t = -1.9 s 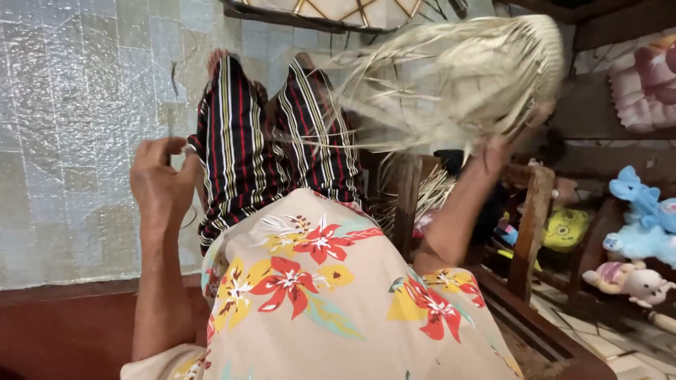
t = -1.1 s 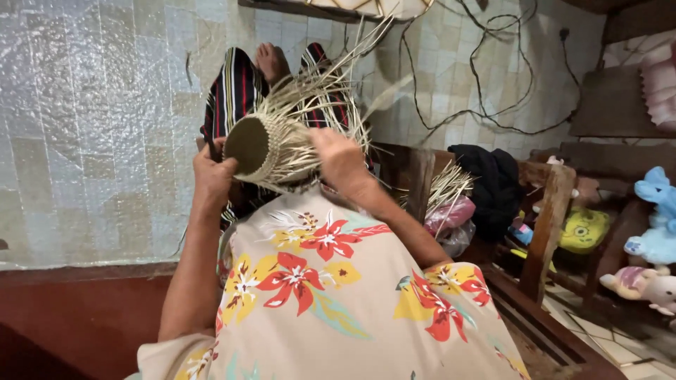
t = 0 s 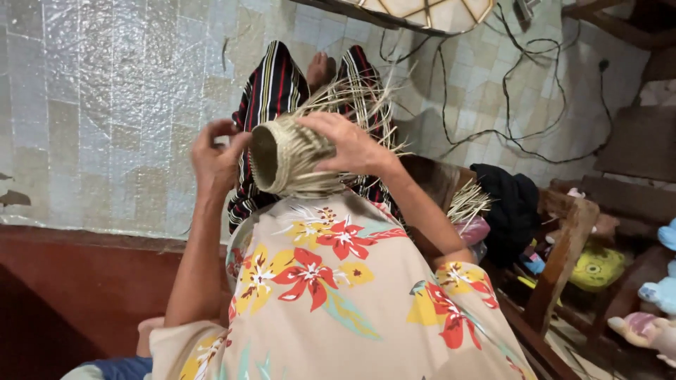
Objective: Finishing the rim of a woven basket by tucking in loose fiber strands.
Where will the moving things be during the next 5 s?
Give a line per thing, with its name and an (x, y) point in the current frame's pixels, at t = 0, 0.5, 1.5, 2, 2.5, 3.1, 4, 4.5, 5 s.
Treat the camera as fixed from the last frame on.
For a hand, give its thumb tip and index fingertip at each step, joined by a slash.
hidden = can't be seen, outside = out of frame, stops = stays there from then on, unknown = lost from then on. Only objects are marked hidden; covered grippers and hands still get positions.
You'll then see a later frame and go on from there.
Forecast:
woven straw basket with loose strands: (294, 155) (301, 158) (301, 130) (317, 143) (312, 147) (307, 143) (305, 138) stops
small dark-bladed knife: (248, 142) (258, 162) (254, 144) hidden hidden (245, 133) (282, 149) (286, 154) (284, 146)
left hand: (257, 139)/(245, 127) (290, 174)/(274, 172) (288, 158)/(276, 148) (304, 174)/(289, 163) (296, 172)/(288, 156) (250, 167)/(246, 134) (295, 163)/(285, 136) (301, 163)/(290, 136) (300, 162)/(292, 136)
right hand: (318, 170)/(291, 118) (376, 145)/(360, 139) (323, 151)/(313, 107) (429, 118)/(424, 86) (339, 144)/(333, 124) (340, 143)/(329, 147) (321, 138)/(324, 145) (311, 148)/(315, 144) (318, 138)/(316, 137)

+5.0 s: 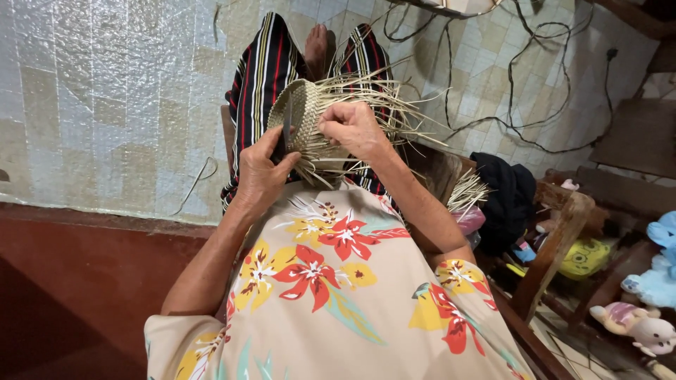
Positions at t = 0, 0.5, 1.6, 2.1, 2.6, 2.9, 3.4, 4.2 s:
small dark-bladed knife: (284, 135) (281, 136) (287, 138) (298, 140) (302, 142) stops
left hand: (300, 152)/(293, 125) (297, 154)/(290, 126) (282, 167)/(278, 129) (277, 176)/(289, 148) (282, 176)/(294, 148) (283, 177)/(294, 147) (289, 174)/(298, 150) (288, 176)/(299, 150)
right hand: (321, 128)/(319, 127) (374, 99)/(378, 110) (313, 141)/(313, 134) (313, 139)/(314, 133) (313, 138)/(313, 132) (313, 136)/(313, 132) (317, 138)/(317, 133) (319, 138)/(319, 133)

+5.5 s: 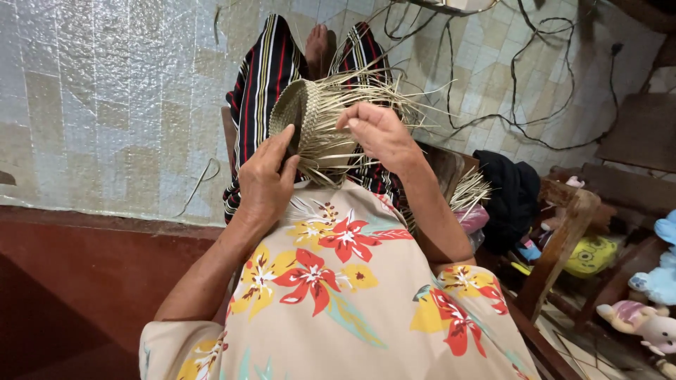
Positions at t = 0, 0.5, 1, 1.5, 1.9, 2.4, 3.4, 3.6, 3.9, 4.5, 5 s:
small dark-bladed knife: (295, 137) (294, 137) (294, 134) (304, 139) (305, 140) (317, 144) (291, 129) (291, 130) (294, 131) (300, 131) (305, 127)
left hand: (295, 155)/(292, 125) (299, 152)/(292, 120) (287, 160)/(291, 135) (286, 170)/(297, 147) (286, 170)/(297, 146) (301, 171)/(311, 149) (299, 145)/(289, 114) (298, 146)/(288, 115) (300, 145)/(292, 115) (306, 145)/(302, 115) (296, 156)/(299, 130)
right hand: (353, 122)/(339, 120) (329, 143)/(325, 140) (318, 142)/(314, 139) (315, 139)/(314, 134) (316, 135)/(316, 131) (325, 139)/(324, 140) (341, 130)/(336, 130) (341, 125)/(335, 129) (337, 129)/(331, 135) (334, 139)/(328, 136) (326, 133)/(324, 132)

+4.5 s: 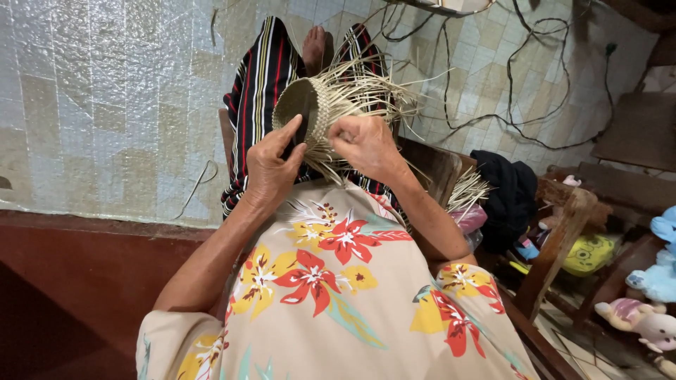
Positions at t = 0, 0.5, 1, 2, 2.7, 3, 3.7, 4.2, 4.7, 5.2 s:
woven straw basket with loose strands: (317, 120) (316, 115) (317, 112) (322, 111) (318, 108) (319, 110) (320, 107) stops
small dark-bladed knife: (299, 130) (304, 126) (309, 131) hidden (293, 128) (295, 127) (306, 122) (312, 126) (315, 129) (300, 138)
left hand: (305, 144)/(301, 115) (295, 155)/(298, 129) (291, 167)/(304, 139) (297, 159)/(303, 141) (298, 146)/(290, 114) (298, 145)/(292, 111) (291, 153)/(299, 128) (293, 159)/(305, 134) stops
right hand: (333, 138)/(327, 135) (325, 132)/(322, 131) (324, 129)/(322, 133) (317, 139)/(318, 146) (356, 115)/(347, 111) (341, 121)/(335, 120) (324, 126)/(321, 121) (320, 122)/(321, 119) (323, 124)/(322, 121) (334, 126)/(331, 119)

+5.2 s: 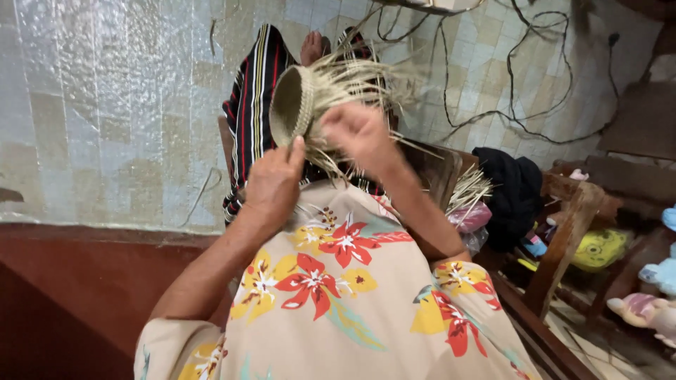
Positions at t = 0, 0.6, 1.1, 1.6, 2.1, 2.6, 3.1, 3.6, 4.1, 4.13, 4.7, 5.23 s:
small dark-bladed knife: (295, 141) (285, 132) (288, 130) (299, 125) (305, 130) (307, 131) (302, 130) (296, 128) (285, 127) (286, 126) (289, 124) (305, 123)
left hand: (292, 164)/(300, 141) (291, 150)/(283, 118) (293, 146)/(285, 115) (287, 155)/(293, 131) (289, 162)/(298, 138) (292, 162)/(300, 140) (298, 157)/(305, 137) (287, 158)/(292, 133) (292, 144)/(282, 114) (292, 143)/(283, 113) (297, 138)/(287, 108) (290, 152)/(299, 130)
right hand: (326, 128)/(323, 122) (339, 124)/(333, 120) (324, 130)/(320, 124) (316, 126)/(313, 122) (316, 124)/(313, 120) (317, 126)/(315, 122) (321, 128)/(317, 129) (359, 119)/(353, 120) (339, 123)/(333, 123) (337, 123)/(332, 122) (322, 129)/(318, 126) (319, 121)/(317, 119)

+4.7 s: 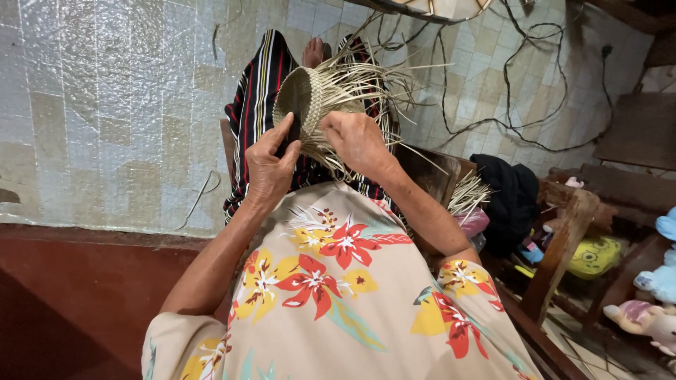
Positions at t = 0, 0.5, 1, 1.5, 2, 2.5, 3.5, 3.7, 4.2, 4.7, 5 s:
woven straw basket with loose strands: (315, 110) (316, 105) (317, 104) (319, 105) (316, 103) (327, 95) (324, 135) (318, 140) stops
small dark-bladed knife: (293, 127) (308, 126) (311, 128) (314, 130) (302, 123) (277, 99) (286, 141) (282, 150) (290, 163) (277, 149) (298, 147)
left hand: (299, 141)/(291, 111) (292, 154)/(302, 133) (294, 157)/(304, 135) (298, 158)/(308, 136) (290, 151)/(295, 128) (283, 125)/(272, 92) (311, 155)/(298, 143) (308, 163)/(295, 150) (309, 169)/(301, 155) (279, 178)/(271, 137) (281, 182)/(290, 149)
right hand: (325, 131)/(321, 129) (321, 124)/(319, 122) (321, 122)/(320, 120) (323, 127)/(321, 126) (338, 74)/(343, 81) unknown

